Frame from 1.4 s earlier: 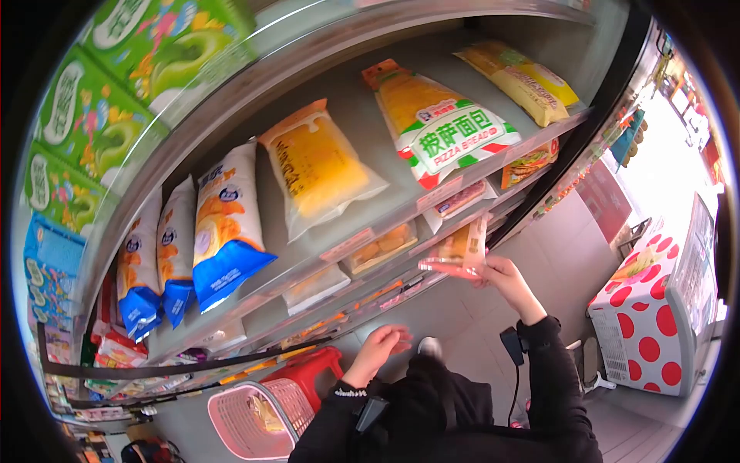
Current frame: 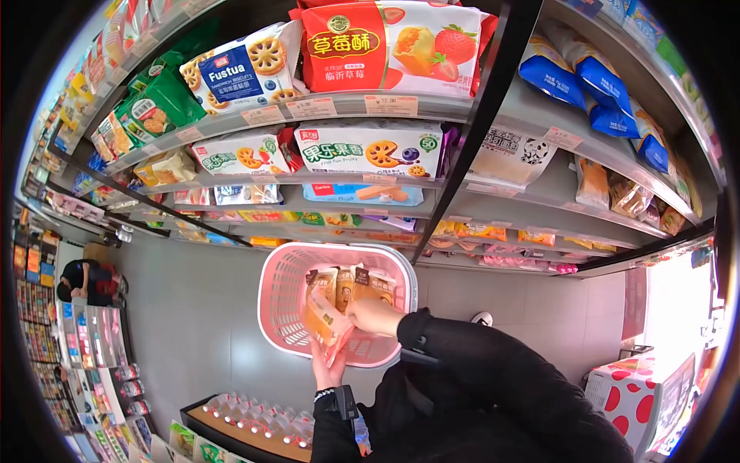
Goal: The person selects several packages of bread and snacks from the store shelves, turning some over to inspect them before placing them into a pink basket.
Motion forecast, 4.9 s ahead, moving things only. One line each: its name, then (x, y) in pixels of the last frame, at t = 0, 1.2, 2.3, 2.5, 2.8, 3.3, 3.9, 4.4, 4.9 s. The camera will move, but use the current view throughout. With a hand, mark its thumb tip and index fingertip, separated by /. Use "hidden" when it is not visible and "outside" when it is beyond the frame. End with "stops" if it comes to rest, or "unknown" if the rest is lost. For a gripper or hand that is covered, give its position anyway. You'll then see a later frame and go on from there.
left hand: (311, 339)/(323, 328) (450, 309)/(452, 303) (594, 290)/(591, 290) (607, 271)/(604, 271) (593, 251)/(592, 251) (584, 255)/(583, 254) (611, 273)/(609, 271) (607, 294)/(605, 293) (600, 301)/(598, 299)
right hand: (352, 319)/(354, 320) (556, 270)/(550, 263) (635, 308)/(632, 305) (632, 300)/(629, 296) (621, 275)/(617, 272) (616, 276)/(611, 273) (631, 284)/(627, 282) (603, 253)/(599, 250) (596, 249)/(593, 248)

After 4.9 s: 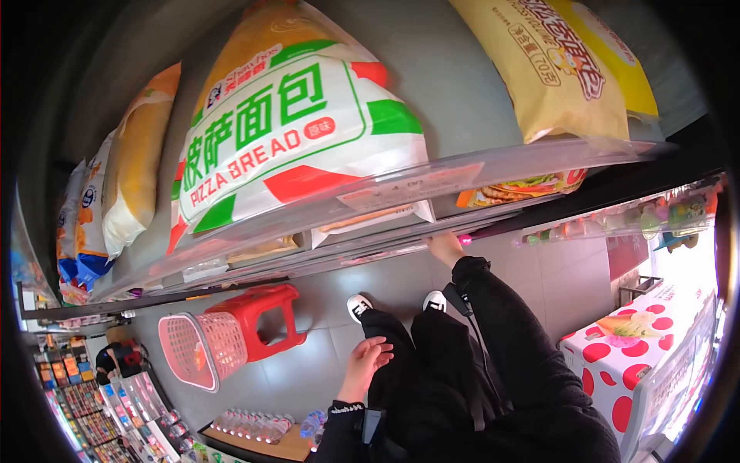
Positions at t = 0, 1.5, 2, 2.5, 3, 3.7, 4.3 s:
yellow Showhos bread packet: hidden (434, 289) (469, 228) (485, 208) hidden hidden hidden
left hand: (377, 347)/(384, 341) (386, 320)/(391, 309) (426, 224)/(430, 219) (437, 210)/(441, 201) (405, 306)/(407, 295) (389, 326)/(393, 320) (448, 306)/(456, 298)
right hand: (422, 239)/(426, 233) (496, 340)/(492, 331) (511, 259)/(503, 252) (504, 226)/(503, 209) (461, 229)/(458, 225) (465, 224)/(461, 218) (493, 318)/(484, 312)

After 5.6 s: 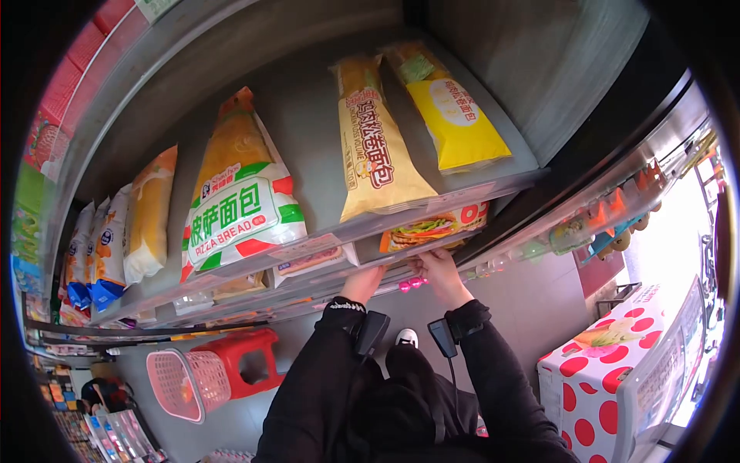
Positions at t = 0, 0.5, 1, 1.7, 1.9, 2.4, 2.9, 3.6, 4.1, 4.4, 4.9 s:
yellow Showhos bread packet: hidden hidden hidden (348, 295) (339, 309) (340, 351) (346, 287) (347, 282) stops
yellow Showhos bread packet: hidden hidden hidden hidden hidden hidden hidden hidden (406, 277) (396, 303) (384, 341)
left hand: (382, 261)/(383, 249) (350, 301)/(352, 289) (312, 340)/(316, 332) (292, 346)/(299, 343) (299, 339)/(310, 340) (310, 371)/(322, 361) (311, 290)/(316, 284) (294, 320)/(291, 310) (337, 347)/(342, 341) (366, 335)/(373, 335) (363, 371)/(369, 358)
right hand: (420, 249)/(414, 247) (405, 297)/(402, 297) (367, 285)/(369, 280) (356, 303)/(356, 299) (366, 324)/(366, 320) (382, 377)/(382, 371) (385, 295)/(385, 283) (396, 270)/(398, 267) (405, 278)/(404, 273) (410, 314)/(401, 306) (411, 375)/(398, 363)

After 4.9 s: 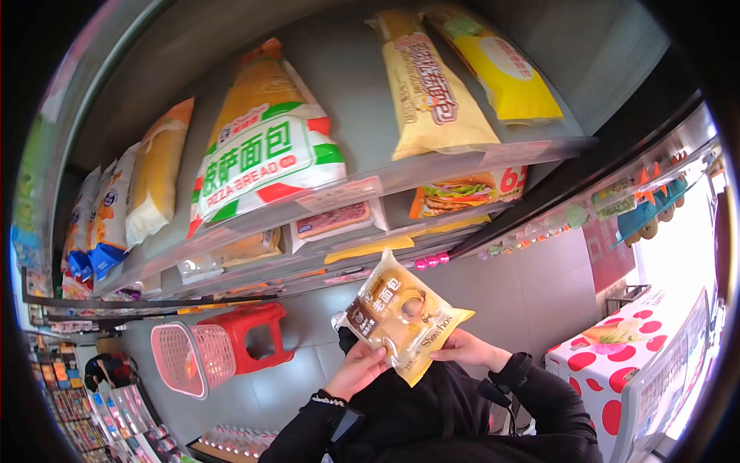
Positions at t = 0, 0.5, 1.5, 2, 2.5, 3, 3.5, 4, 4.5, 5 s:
yellow Showhos bread packet: (405, 317) (368, 257) (372, 249) stops
orange bread packet: hidden hidden hidden hidden (291, 285) (291, 327) (270, 286) (275, 273) hidden hidden
left hand: (381, 349)/(387, 335) (324, 246)/(329, 238) (270, 307)/(277, 302) (245, 335)/(251, 332) (256, 323)/(262, 319) (266, 342)/(279, 339) (237, 288)/(247, 282) unknown
right hand: (432, 355)/(419, 342) (365, 265)/(359, 256) (329, 292)/(331, 292) (331, 269)/(333, 265) (310, 283)/(311, 281) (317, 337)/(321, 337) (302, 283)/(304, 278) (303, 273)/(304, 262) (290, 266)/(291, 250) (308, 304)/(309, 298)

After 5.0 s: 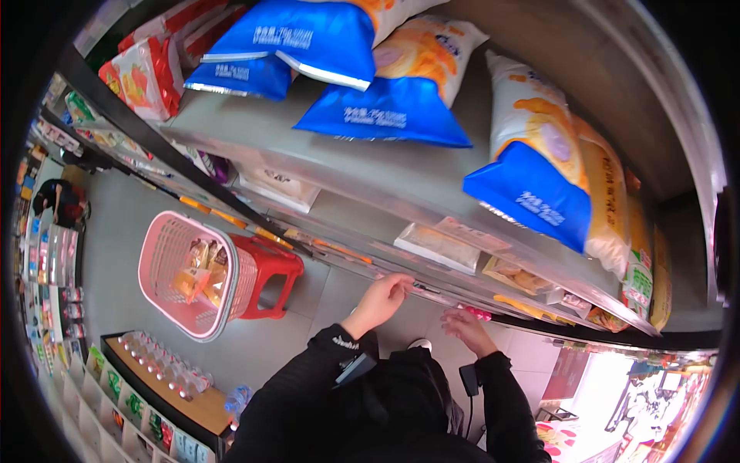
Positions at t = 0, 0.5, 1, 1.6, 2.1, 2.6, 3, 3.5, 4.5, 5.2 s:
orange bread packet: hidden hidden hidden hidden (445, 305) (442, 353) (450, 290) (461, 285) stops
left hand: (402, 289)/(409, 282) (341, 337)/(347, 330) (334, 342)/(340, 337) (337, 348)/(343, 343) (377, 330)/(383, 327) (408, 336)/(415, 339) (427, 263)/(432, 257) (444, 264)/(444, 251) (375, 344)/(383, 337) (326, 327)/(334, 320)
right hand: (449, 320)/(446, 313) (441, 286)/(445, 283) (444, 276)/(443, 277) (451, 273)/(448, 271) (462, 325)/(464, 325) (478, 379)/(468, 369) (483, 311)/(483, 302) (478, 301)/(486, 280) (448, 371)/(445, 359) (413, 378)/(411, 368)

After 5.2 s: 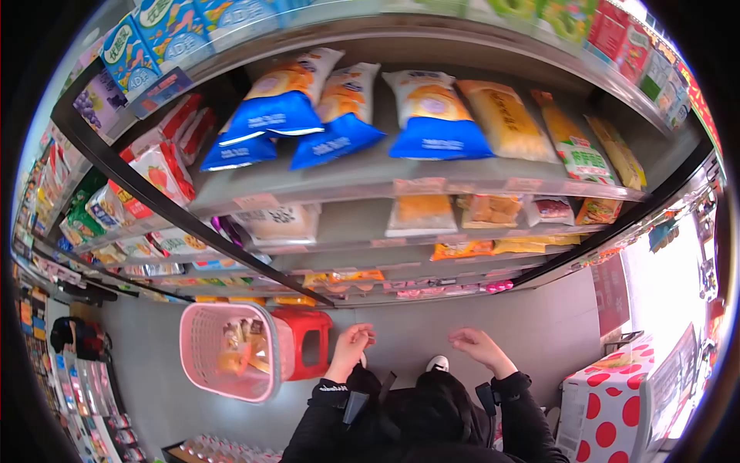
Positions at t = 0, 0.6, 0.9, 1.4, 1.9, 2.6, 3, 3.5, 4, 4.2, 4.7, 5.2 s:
orange bread packet: (357, 277) (357, 277) (357, 277) (368, 289) (380, 303) (366, 249) hidden hidden hidden hidden hidden hidden
left hand: (366, 335)/(370, 327) (307, 333)/(315, 326) (307, 338)/(314, 335) (320, 346)/(326, 343) (327, 324)/(332, 323) (336, 246)/(339, 239) (337, 244)/(334, 230) (335, 328)/(339, 322) (338, 339)/(342, 336) (343, 338)/(347, 335) (336, 332)/(341, 331) (351, 319)/(361, 317)
right hand: (456, 344)/(452, 338) (379, 306)/(380, 304) (379, 281)/(386, 274) (376, 277)/(383, 273) (390, 321)/(398, 324) (405, 251)/(406, 246) (406, 255)/(416, 243) (384, 271)/(389, 266) (383, 269)/(383, 265) (385, 268)/(385, 265) (381, 277)/(379, 273) (415, 337)/(420, 338)

